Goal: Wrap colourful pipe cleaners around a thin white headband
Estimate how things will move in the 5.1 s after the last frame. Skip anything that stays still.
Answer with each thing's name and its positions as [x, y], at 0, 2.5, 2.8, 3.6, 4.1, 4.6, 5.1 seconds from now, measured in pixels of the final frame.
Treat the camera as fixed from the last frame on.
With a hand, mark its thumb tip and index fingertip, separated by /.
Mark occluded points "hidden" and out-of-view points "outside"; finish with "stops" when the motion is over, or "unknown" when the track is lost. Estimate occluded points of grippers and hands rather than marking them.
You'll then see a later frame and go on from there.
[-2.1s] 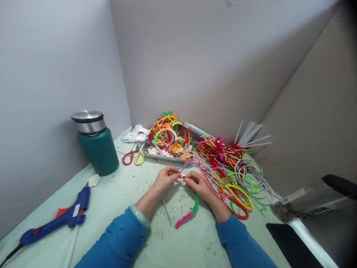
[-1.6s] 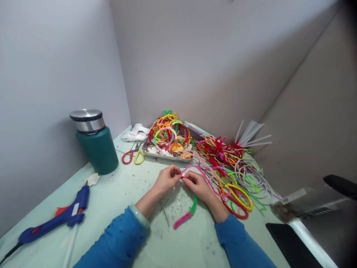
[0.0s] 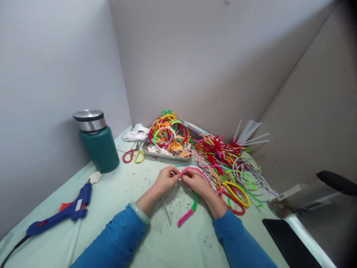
thin headband partly wrapped in pink, green and red: [196, 198] [198, 206] [198, 206] [198, 206] [195, 208] stops
long pink pipe cleaner: [202, 174] [207, 181] [207, 181] [207, 181] [204, 177] [204, 173] [206, 176]

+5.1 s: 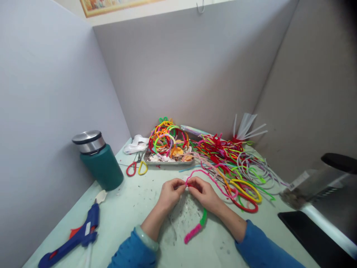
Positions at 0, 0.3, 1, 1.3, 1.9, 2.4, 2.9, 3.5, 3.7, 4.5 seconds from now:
thin headband partly wrapped in pink, green and red: [205, 213] [205, 213] [205, 215] [205, 212] [206, 212] [211, 215] [211, 216] [207, 206] [208, 207] [206, 209]
long pink pipe cleaner: [211, 178] [210, 175] [214, 191] [215, 187] [216, 185] [220, 186] [220, 184] [217, 189] [217, 187] [216, 185]
left hand: [185, 186]/[187, 186] [187, 186]/[186, 187] [187, 185]/[187, 188] [189, 184]/[188, 189] [190, 184]/[187, 188] [193, 190]/[191, 193] [193, 190]/[190, 193] [190, 185]/[186, 189] [191, 187]/[188, 190] [188, 185]/[186, 193]
right hand: [190, 187]/[187, 185] [190, 188]/[187, 184] [190, 188]/[188, 187] [191, 186]/[189, 186] [190, 186]/[189, 188] [192, 181]/[197, 188] [192, 181]/[197, 189] [191, 186]/[190, 187] [191, 187]/[190, 187] [188, 188]/[191, 190]

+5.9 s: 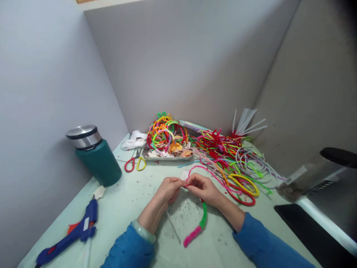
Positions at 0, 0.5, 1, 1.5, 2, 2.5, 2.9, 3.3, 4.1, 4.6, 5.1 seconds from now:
long pink pipe cleaner: [211, 173] [213, 171] [215, 175] [216, 175] [215, 172] [214, 169] [212, 171] [213, 172] [209, 169] [206, 170] [203, 171]
left hand: [188, 180]/[183, 187] [185, 182]/[189, 179] [187, 183]/[189, 182] [186, 182]/[188, 183] [186, 180]/[187, 183] [188, 180]/[188, 184] [187, 181]/[188, 185] [190, 182]/[186, 190] [186, 187]/[188, 186] stops

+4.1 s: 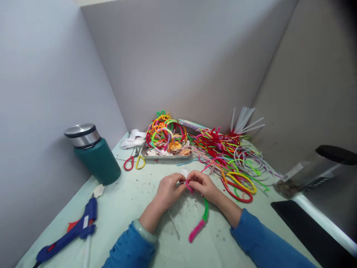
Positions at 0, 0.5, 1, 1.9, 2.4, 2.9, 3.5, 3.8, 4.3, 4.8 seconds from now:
thin headband partly wrapped in pink, green and red: [206, 203] [206, 202] [204, 204] [203, 204] [205, 207] [198, 204] [204, 214] [201, 211] [201, 199] [204, 203]
long pink pipe cleaner: [208, 167] [205, 168] [201, 169] [197, 183] [201, 181] [189, 186] [213, 183] [223, 173] [206, 183] [205, 192]
left hand: [185, 185]/[186, 184] [185, 183]/[186, 181] [185, 181]/[186, 182] [186, 182]/[186, 187] [188, 182]/[187, 188] [182, 183]/[180, 188] [190, 186]/[186, 192] [186, 183]/[182, 188] [184, 177]/[181, 183] [186, 181]/[184, 183]
right hand: [189, 183]/[189, 182] [189, 181]/[188, 182] [187, 181]/[188, 184] [190, 177]/[188, 182] [194, 172]/[192, 188] [190, 181]/[188, 167] [202, 165]/[194, 177] [210, 161]/[202, 177] [187, 182]/[187, 181] [187, 182]/[186, 180]

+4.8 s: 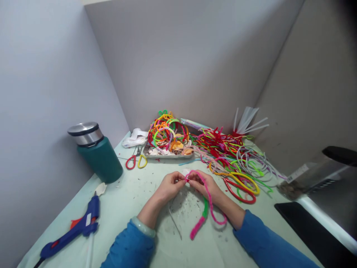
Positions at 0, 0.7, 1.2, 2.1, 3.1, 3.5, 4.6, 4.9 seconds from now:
thin headband partly wrapped in pink, green and red: [206, 203] [205, 205] [202, 215] [204, 213] [205, 207] [203, 204] [203, 195] [202, 189]
long pink pipe cleaner: [208, 192] [209, 194] [201, 199] [206, 191] [212, 184] [212, 185] [207, 167] [206, 169]
right hand: [189, 181]/[189, 180] [189, 181]/[188, 181] [190, 183]/[190, 183] [189, 185]/[189, 187] [190, 182]/[191, 184] [190, 181]/[191, 184] [195, 173]/[191, 175] [190, 180]/[189, 184]

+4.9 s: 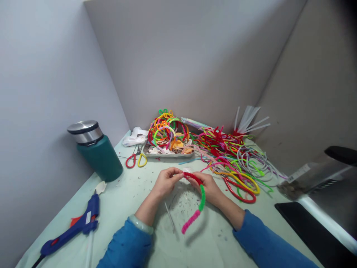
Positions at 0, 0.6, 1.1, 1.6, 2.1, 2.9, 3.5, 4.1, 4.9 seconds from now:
thin headband partly wrapped in pink, green and red: [202, 188] [203, 194] [203, 201] [204, 205] [203, 205] [203, 203] [204, 208] [201, 203] [204, 201]
long pink pipe cleaner: [206, 168] [213, 171] [213, 173] [211, 173] [209, 174] [190, 191] [190, 187] [192, 189] [217, 170]
left hand: [185, 174]/[184, 176] [187, 178]/[183, 180] [188, 180]/[183, 178] [189, 181]/[184, 177] [185, 183]/[185, 181] [184, 179]/[187, 181] [186, 179]/[183, 185] stops
right hand: [190, 180]/[189, 184] [194, 172]/[190, 176] [188, 180]/[186, 178] [188, 180]/[187, 183] [189, 180]/[188, 184] [189, 179]/[188, 185] [188, 183]/[188, 187] [187, 183]/[187, 177] [211, 161]/[197, 173]

